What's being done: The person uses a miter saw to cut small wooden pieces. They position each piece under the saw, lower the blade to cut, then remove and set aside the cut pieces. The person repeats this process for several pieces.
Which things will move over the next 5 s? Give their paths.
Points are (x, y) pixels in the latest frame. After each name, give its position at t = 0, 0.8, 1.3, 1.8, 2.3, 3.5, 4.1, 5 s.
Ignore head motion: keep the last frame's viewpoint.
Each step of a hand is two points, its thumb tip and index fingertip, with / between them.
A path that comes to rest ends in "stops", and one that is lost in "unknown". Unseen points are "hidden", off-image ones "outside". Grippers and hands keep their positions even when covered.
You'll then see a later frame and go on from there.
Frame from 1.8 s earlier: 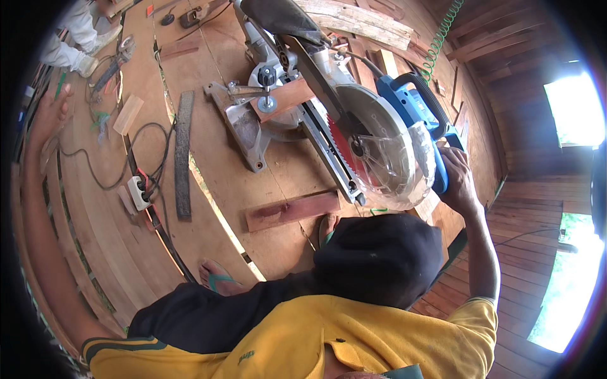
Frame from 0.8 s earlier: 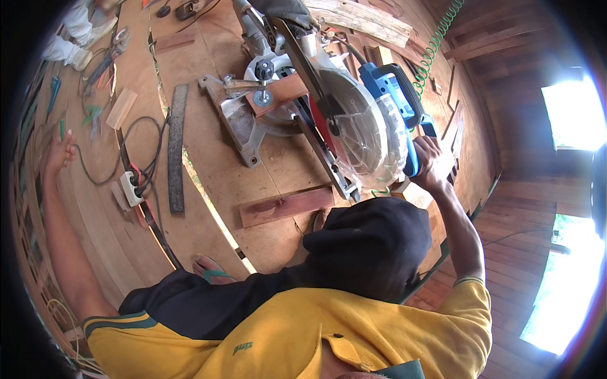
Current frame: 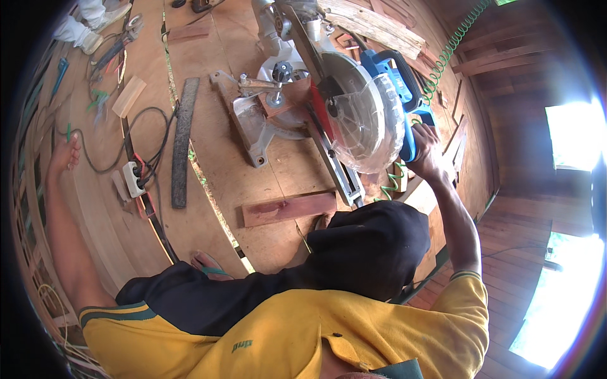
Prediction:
miter saw with blue handle: (346, 106) (328, 77) (335, 53) outside stops
green pencil: (69, 133) (65, 136) (62, 144) (64, 149) (57, 152) (71, 146) (84, 148) (86, 137)
small reddish wood offcut: hidden hidden hidden (330, 82) (330, 82) (365, 134) hidden hidden
left hand: (74, 133)/(73, 148) (73, 135)/(73, 153) (68, 143)/(69, 161) (69, 149)/(70, 167) (64, 153)/(64, 173) (76, 152)/(74, 167) (88, 153)/(82, 165) (86, 144)/(81, 156)
right hand: (403, 148)/(406, 136) (391, 112)/(393, 102) (412, 74)/(410, 54) (457, 80)/(462, 50) (351, 102)/(344, 105) (350, 126)/(353, 124) (272, 76)/(284, 66) (275, 71)/(287, 66)

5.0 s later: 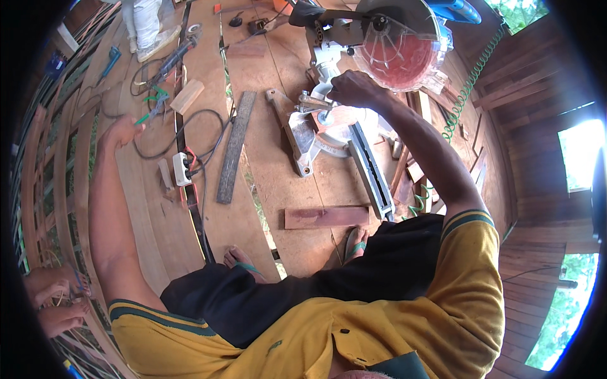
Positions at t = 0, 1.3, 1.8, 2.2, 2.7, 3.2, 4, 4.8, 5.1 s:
green pencil: (142, 119) hidden hidden hidden (146, 128) (128, 142) (127, 144) (133, 143) (134, 145)
short reddish wood block: (334, 118) (334, 118) (334, 118) (334, 118) (334, 118) (334, 118) (341, 119) (243, 114) (202, 89)
metal saw clamp with black knob: (327, 103) hidden hidden hidden hidden (334, 102) (330, 82) stops
left hand: (142, 125)/(134, 135) (173, 134)/(171, 130) (155, 122)/(152, 119) (145, 137)/(141, 132) (145, 135)/(138, 138) (128, 148)/(122, 157) (126, 149)/(120, 157) (136, 149)/(131, 157) (135, 152)/(130, 159)
right hand: (330, 94)/(338, 91) (362, 109)/(358, 101) (367, 90)/(364, 87) (347, 87)/(352, 83) (356, 100)/(348, 88) (343, 92)/(338, 91) (332, 126)/(325, 137) (247, 118)/(248, 131) (195, 94)/(196, 102)

